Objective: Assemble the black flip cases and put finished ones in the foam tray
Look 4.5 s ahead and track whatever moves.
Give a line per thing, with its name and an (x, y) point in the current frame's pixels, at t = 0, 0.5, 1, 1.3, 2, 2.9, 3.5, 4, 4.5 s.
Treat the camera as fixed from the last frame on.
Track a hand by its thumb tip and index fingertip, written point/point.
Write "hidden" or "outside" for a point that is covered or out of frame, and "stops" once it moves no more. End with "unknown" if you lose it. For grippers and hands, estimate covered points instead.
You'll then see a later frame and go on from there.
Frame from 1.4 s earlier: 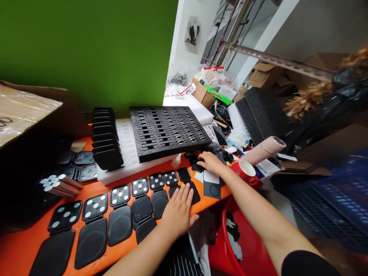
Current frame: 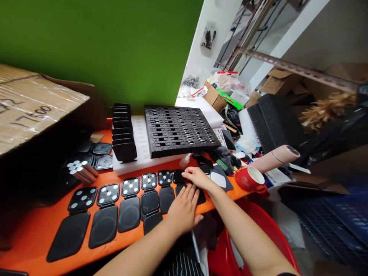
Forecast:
black square cover plate: hidden hidden hidden hidden (205, 167) (165, 178) stops
right hand: (182, 174)/(186, 178) (180, 174)/(185, 177) (180, 173)/(184, 176) (186, 183)/(179, 181) (205, 173)/(203, 164) (169, 177)/(173, 182) (168, 176)/(170, 180) (167, 175)/(171, 180) (193, 178)/(186, 175)

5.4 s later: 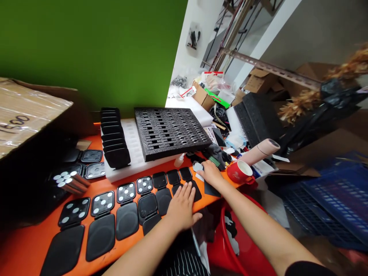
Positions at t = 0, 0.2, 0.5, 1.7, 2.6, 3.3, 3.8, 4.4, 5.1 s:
black square cover plate: hidden (200, 168) (192, 184) (146, 182) stops
black square cover plate: hidden hidden hidden hidden hidden hidden (145, 190) (125, 192) (127, 192)
left hand: (201, 214)/(195, 189) (201, 210)/(198, 188) (188, 189)/(189, 189) (150, 217)/(154, 210) (149, 216)/(154, 208) (148, 214)/(153, 209) (130, 221)/(136, 217) stops
right hand: (199, 171)/(200, 167) (201, 167)/(205, 169) (195, 180)/(198, 184) (147, 180)/(152, 181) (147, 182)/(151, 186) (150, 185)/(154, 194) (145, 193)/(152, 195) (129, 189)/(134, 193) (129, 189)/(135, 193)

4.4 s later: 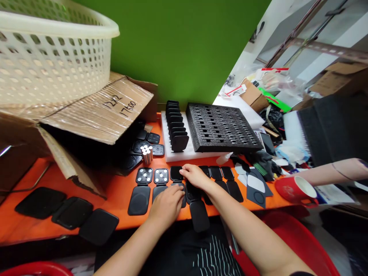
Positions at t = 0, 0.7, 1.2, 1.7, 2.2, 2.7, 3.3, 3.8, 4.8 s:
black square cover plate: hidden hidden hidden hidden hidden hidden hidden (189, 203) (163, 210)
left hand: (181, 196)/(185, 194) (181, 196)/(185, 195) (181, 197)/(186, 192) (180, 197)/(187, 189) (196, 207)/(198, 191) (195, 204)/(199, 191) (200, 202)/(203, 194) (175, 189)/(194, 185) (161, 201)/(168, 194)
right hand: (181, 171)/(185, 176) (180, 171)/(183, 176) (181, 177)/(179, 174) (181, 177)/(176, 176) (193, 179)/(187, 176) (221, 173)/(216, 171) (246, 170)/(240, 165) (193, 209)/(189, 188) (170, 215)/(165, 206)

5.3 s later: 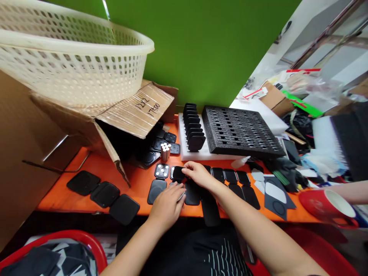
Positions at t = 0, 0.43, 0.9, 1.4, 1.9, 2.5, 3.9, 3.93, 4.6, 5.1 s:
black flip case: (159, 184) (159, 184) (159, 184) (159, 184) (159, 184) (159, 184) (159, 184) (159, 184) (159, 183) (185, 217)
black square cover plate: (182, 197) (182, 197) (182, 196) (182, 197) (182, 197) (180, 196) hidden hidden (179, 212) (192, 198)
left hand: (183, 196)/(187, 191) (180, 196)/(185, 188) (180, 198)/(187, 188) (180, 199)/(187, 188) (180, 199)/(187, 188) (182, 195)/(187, 187) (184, 188)/(183, 176) (183, 188)/(183, 176) (165, 182)/(160, 175) (190, 216)/(189, 196)
right hand: (183, 170)/(185, 172) (180, 169)/(181, 171) (179, 168)/(180, 171) (179, 168)/(180, 171) (179, 169)/(179, 164) (185, 175)/(180, 176) (179, 208)/(179, 210) (179, 208)/(179, 210) (186, 212)/(186, 217) (198, 197)/(200, 205)

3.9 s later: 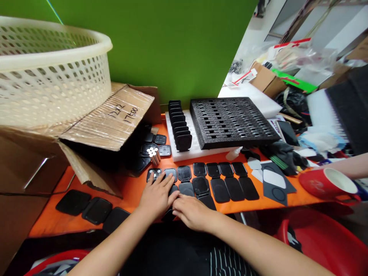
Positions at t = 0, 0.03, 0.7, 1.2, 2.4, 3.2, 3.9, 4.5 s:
black flip case: (153, 179) (153, 179) (152, 190) (179, 225) (182, 222) (181, 236) (149, 207) (148, 192)
black flip case: (171, 184) (171, 184) (171, 184) (171, 184) (171, 184) (171, 184) (171, 184) (172, 193)
black square cover plate: hidden hidden (171, 219) (182, 203) (180, 202) (179, 210) hidden hidden
left hand: (177, 191)/(176, 179) (177, 192)/(176, 179) (157, 188)/(152, 181) (181, 222)/(181, 201) (183, 208)/(182, 197) (183, 210)/(182, 207) (148, 203)/(147, 196) (134, 213)/(147, 203)
right hand: (173, 214)/(175, 215) (173, 214)/(174, 215) (179, 218)/(179, 223) (188, 202)/(192, 209) (183, 201)/(190, 202) (192, 195)/(188, 211) (188, 200)/(183, 203) (176, 220)/(167, 209)

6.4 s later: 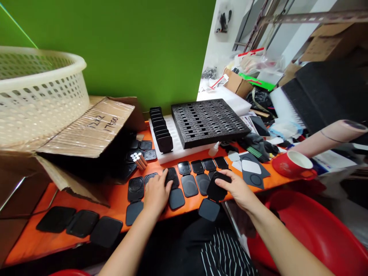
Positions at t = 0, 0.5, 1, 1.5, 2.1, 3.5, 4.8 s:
black flip case: (174, 188) (167, 183) hidden hidden (170, 186) stops
black flip case: (214, 196) (207, 202) (170, 192) (168, 191) (171, 192) (183, 188) (185, 189)
black flip case: (187, 179) (187, 179) (187, 178) (193, 187) (187, 186) stops
black flip case: (211, 168) (211, 168) (211, 168) (211, 168) (211, 168) (211, 168) (220, 175)
left hand: (169, 180)/(166, 170) (181, 199)/(182, 185) (172, 189)/(174, 186) (166, 188)/(169, 183) (173, 187)/(174, 182) (182, 185)/(185, 180) (184, 186)/(186, 180)
right hand: (214, 180)/(215, 175) (205, 184)/(204, 179) (187, 198)/(184, 176) (193, 181)/(190, 177) (196, 184)/(194, 171) (202, 177)/(202, 173) (211, 163)/(210, 163)

